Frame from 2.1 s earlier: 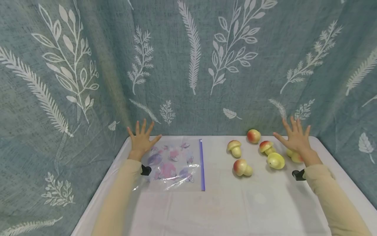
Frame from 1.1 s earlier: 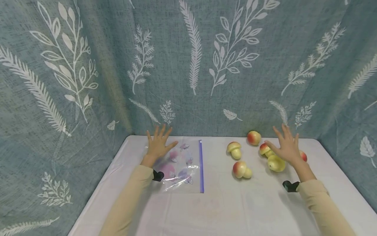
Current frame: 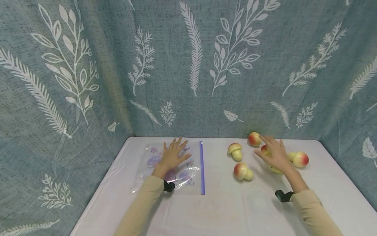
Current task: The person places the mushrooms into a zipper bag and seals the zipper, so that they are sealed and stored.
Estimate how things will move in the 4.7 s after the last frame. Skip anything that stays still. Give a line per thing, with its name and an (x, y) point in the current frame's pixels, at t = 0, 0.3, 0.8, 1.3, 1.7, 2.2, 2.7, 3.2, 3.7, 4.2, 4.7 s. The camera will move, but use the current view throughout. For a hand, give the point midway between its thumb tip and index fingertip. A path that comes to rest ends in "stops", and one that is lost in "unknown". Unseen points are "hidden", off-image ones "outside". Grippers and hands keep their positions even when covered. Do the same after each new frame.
left hand: (182, 147) (185, 150) (189, 154) (192, 157) (193, 160) (193, 161) (193, 161) (193, 159) (193, 156) (193, 155) (193, 153)
right hand: (247, 143) (245, 146) (242, 149) (238, 155) (235, 158) (231, 163) (231, 167) (232, 166) (232, 164) (231, 163) (229, 161)

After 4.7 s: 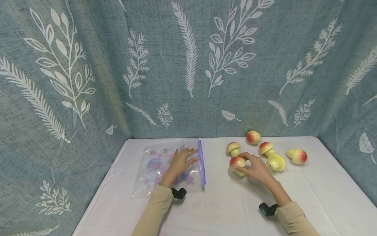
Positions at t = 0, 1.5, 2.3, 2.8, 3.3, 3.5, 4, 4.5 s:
red-capped yellow toy mushroom: (238, 165) (221, 159) (213, 156) (209, 156) (208, 158) (208, 159) (207, 161) (205, 162)
right hand: (227, 160) (213, 154) (207, 151) (203, 152) (201, 153) (201, 154) stops

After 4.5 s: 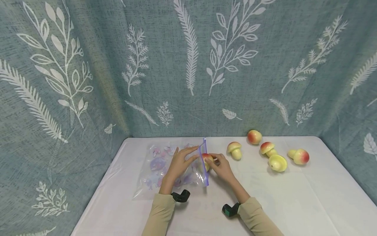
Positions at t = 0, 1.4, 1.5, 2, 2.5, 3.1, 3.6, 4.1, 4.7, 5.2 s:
red-capped yellow toy mushroom: (206, 162) (196, 169) stops
right hand: (200, 156) (198, 160) (198, 160) (199, 160) (204, 157) (213, 154) (220, 152) (226, 152) (229, 153) (229, 153)

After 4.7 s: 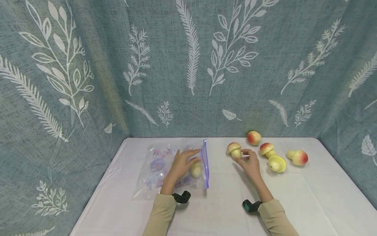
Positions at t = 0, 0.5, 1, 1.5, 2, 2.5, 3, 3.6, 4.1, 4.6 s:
red-capped yellow toy mushroom: (234, 151) (234, 151) (233, 151) (235, 151) (236, 151) (234, 151) (231, 152) (224, 154) (218, 157) (213, 161)
right hand: (228, 153) (229, 153) (229, 153) (229, 153) (231, 152) (231, 152) (228, 152) (222, 154) (216, 157) (211, 160)

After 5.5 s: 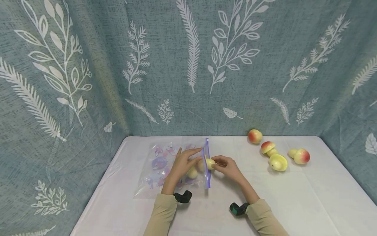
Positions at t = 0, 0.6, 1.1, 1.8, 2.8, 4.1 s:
right hand: (204, 161) (202, 161) (203, 161) (202, 162) (207, 159) (221, 154)

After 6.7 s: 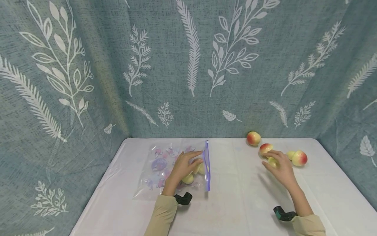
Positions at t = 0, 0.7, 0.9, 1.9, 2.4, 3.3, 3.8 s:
right hand: (254, 157) (259, 160) (260, 161) (262, 164) (262, 164) (267, 162) (269, 160)

